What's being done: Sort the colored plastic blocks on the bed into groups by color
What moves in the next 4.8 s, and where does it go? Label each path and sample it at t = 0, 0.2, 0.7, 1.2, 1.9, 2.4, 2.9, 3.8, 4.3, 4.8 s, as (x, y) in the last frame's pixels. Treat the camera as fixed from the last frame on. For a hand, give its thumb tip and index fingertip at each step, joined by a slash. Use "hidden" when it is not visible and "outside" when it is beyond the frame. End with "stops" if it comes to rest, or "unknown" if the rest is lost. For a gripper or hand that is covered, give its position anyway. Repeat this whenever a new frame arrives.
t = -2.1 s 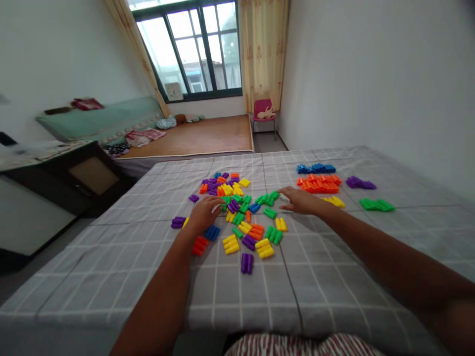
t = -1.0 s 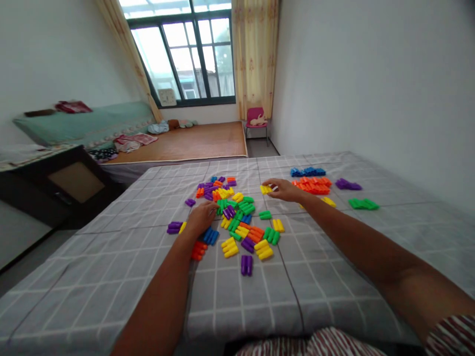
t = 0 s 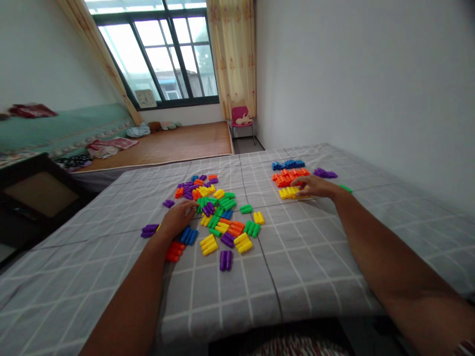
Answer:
yellow block: hidden hidden hidden hidden (209, 203) (281, 193) (268, 193) (308, 182) (307, 189) hidden
purple block: (209, 209) (209, 209) (202, 209) hidden hidden (290, 201) (267, 205) hidden hidden hidden
left hand: (197, 209)/(200, 207) (198, 207)/(201, 207) (206, 212)/(210, 204) (196, 210)/(199, 204) (202, 203)/(206, 199) (201, 204)/(203, 199) (210, 204)/(213, 199) (215, 207)/(214, 203) (213, 208)/(212, 204) (214, 207)/(216, 199)
right hand: (298, 194)/(293, 187) (291, 185)/(290, 184) (229, 225)/(225, 224) (210, 221)/(202, 214) (213, 210)/(215, 202) (281, 193)/(282, 189) (270, 195)/(272, 192) (311, 180)/(309, 176) (307, 182)/(305, 184) (282, 187)/(279, 185)

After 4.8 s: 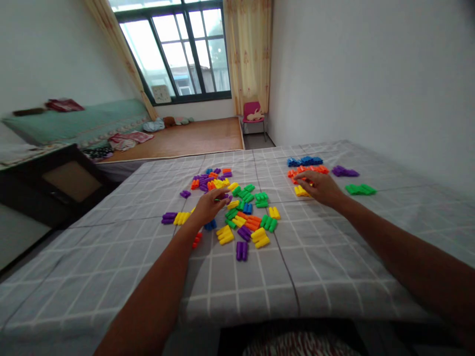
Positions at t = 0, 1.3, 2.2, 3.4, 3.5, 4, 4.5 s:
bunch of yellow blocks: hidden (220, 183) (220, 183) (236, 185) (237, 191) (230, 197) (300, 185)
left hand: (230, 198)/(230, 191) (211, 198)/(215, 196) (211, 198)/(214, 197) (204, 197)/(207, 197) (209, 192)/(213, 188) (225, 199)/(228, 189) (225, 200)/(226, 190)
right hand: (299, 182)/(294, 180) (303, 191)/(307, 195) (313, 203)/(317, 199) (241, 191)/(233, 185) (244, 195)/(232, 189) (236, 209)/(226, 192) (304, 188)/(295, 177)

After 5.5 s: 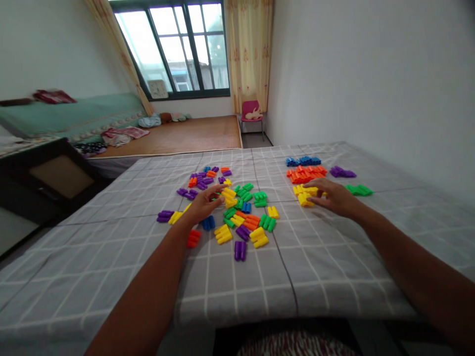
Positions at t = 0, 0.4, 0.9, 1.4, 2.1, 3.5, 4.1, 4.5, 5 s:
yellow block: (229, 195) (234, 201) (254, 201) (319, 201) hidden (319, 201) (319, 201) hidden hidden
yellow block: (223, 234) (223, 234) (223, 234) (223, 234) (218, 220) hidden (218, 218) (218, 218) (220, 213)
left hand: (226, 200)/(227, 186) (230, 205)/(232, 198) (236, 209)/(238, 196) (228, 198)/(228, 194) (216, 225)/(224, 215) (248, 191)/(246, 189) (242, 187)/(238, 187) (226, 186)/(225, 185) (221, 221)/(227, 209)
right hand: (307, 197)/(303, 189) (244, 210)/(233, 195) (257, 213)/(254, 197) (323, 207)/(316, 197) (288, 210)/(282, 209) (328, 198)/(322, 193) (334, 208)/(337, 207) (331, 204)/(336, 203) (303, 212)/(310, 211)

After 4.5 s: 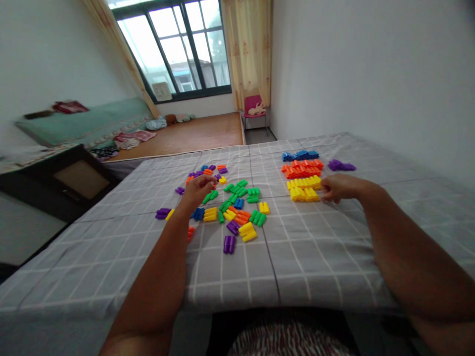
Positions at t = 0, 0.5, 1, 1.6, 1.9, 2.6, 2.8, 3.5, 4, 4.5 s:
yellow block: hidden hidden hidden hidden hidden hidden hidden (202, 193) (327, 186) (322, 192)
purple block: (229, 244) (229, 244) (229, 244) (229, 246) (234, 205) hidden hidden hidden hidden hidden
yellow block: (263, 208) (263, 208) (263, 208) (246, 188) hidden hidden hidden hidden hidden hidden
green block: (258, 218) (258, 218) (259, 220) (246, 198) hidden hidden hidden hidden hidden hidden
blue block: (198, 214) (192, 215) (185, 216) (197, 216) (197, 216) hidden hidden hidden hidden hidden
left hand: (217, 183)/(218, 182) (215, 217)/(222, 206) (246, 234)/(255, 228) (212, 189)/(218, 186) unknown
right hand: (326, 200)/(331, 198) (293, 208)/(301, 206) (271, 211)/(263, 204) (227, 243)/(214, 236) (231, 205)/(224, 198) (224, 177)/(220, 172) (218, 174)/(217, 172) (208, 195)/(203, 191) (329, 189)/(332, 186) (326, 186)/(329, 186)

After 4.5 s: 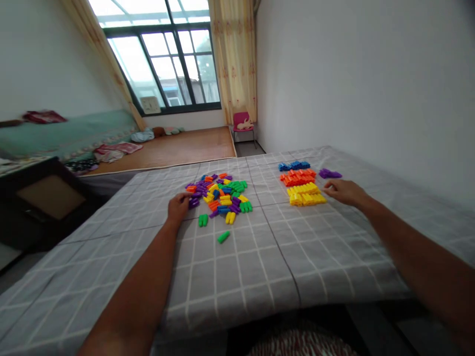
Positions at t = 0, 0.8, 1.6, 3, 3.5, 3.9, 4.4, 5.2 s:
yellow block: hidden hidden (243, 186) (333, 190) (313, 193) hidden hidden hidden
yellow block: hidden hidden hidden (224, 197) (263, 197) (284, 196) (309, 175) (312, 188)
left hand: (188, 197)/(193, 195) (208, 205)/(210, 206) (210, 198)/(209, 200) (223, 197)/(224, 193) (259, 199)/(260, 194) (277, 200)/(283, 196) (271, 207)/(277, 201) (258, 203)/(265, 201)

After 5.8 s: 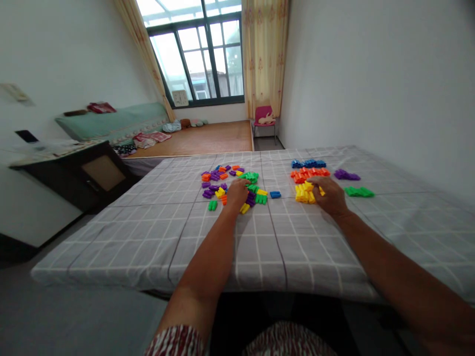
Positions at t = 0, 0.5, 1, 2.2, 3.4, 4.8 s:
yellow block: (220, 193) (219, 193) (218, 193) (312, 186) hidden hidden
left hand: (244, 188)/(251, 184) (216, 179)/(220, 173) (203, 183)/(203, 177) (235, 175)/(236, 172) (239, 193)/(243, 188) (243, 181)/(244, 175)
right hand: (315, 188)/(306, 182) (247, 192)/(241, 191) (220, 193)/(215, 190) (314, 191)/(311, 185) (277, 193)/(274, 192) (257, 182)/(257, 181)

